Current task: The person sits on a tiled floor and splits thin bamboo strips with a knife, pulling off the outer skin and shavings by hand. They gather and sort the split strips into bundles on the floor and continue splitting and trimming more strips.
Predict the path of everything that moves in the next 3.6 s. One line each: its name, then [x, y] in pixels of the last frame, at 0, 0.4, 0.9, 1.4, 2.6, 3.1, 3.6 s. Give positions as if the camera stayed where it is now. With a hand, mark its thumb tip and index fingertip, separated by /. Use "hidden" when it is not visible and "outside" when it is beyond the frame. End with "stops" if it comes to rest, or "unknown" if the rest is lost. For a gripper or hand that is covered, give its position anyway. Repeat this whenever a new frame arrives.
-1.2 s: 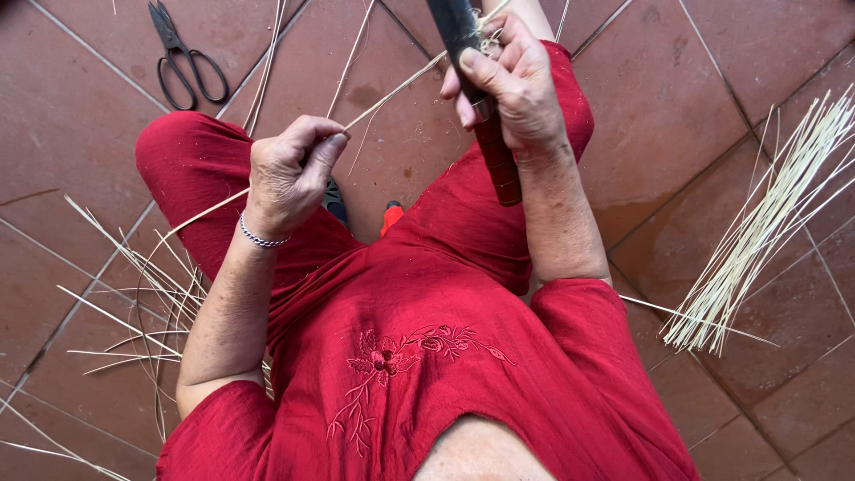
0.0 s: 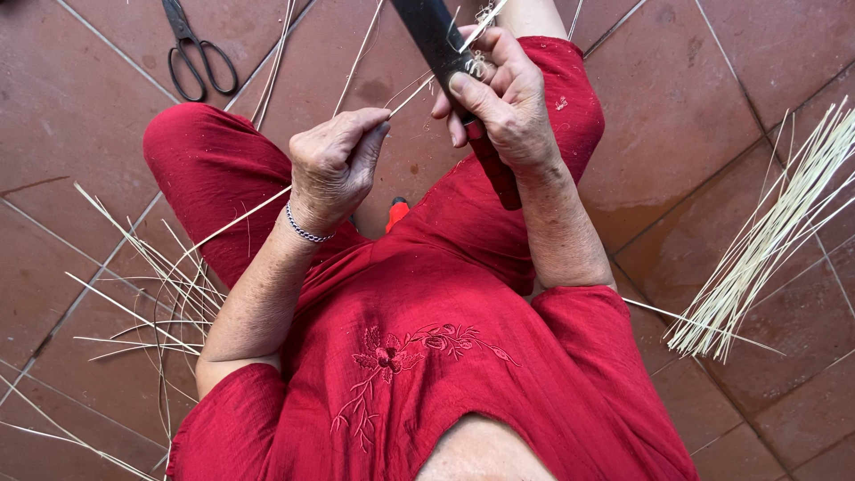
knife with wooden handle: [465, 100] [537, 79] [656, 44] hidden [466, 134] [477, 129] [568, 76]
thin bamboo strip: [398, 107] [390, 110] [383, 110] [376, 89] [372, 131] [370, 153] [342, 177]
left hand: [384, 127]/[383, 115] [362, 133]/[362, 124] [346, 134]/[346, 127] [354, 111]/[361, 111] [346, 154]/[353, 158] [339, 177]/[348, 183] [283, 238]/[291, 235]
right hand: [462, 74]/[461, 36] [530, 33]/[528, 10] outside/[634, 9] unknown

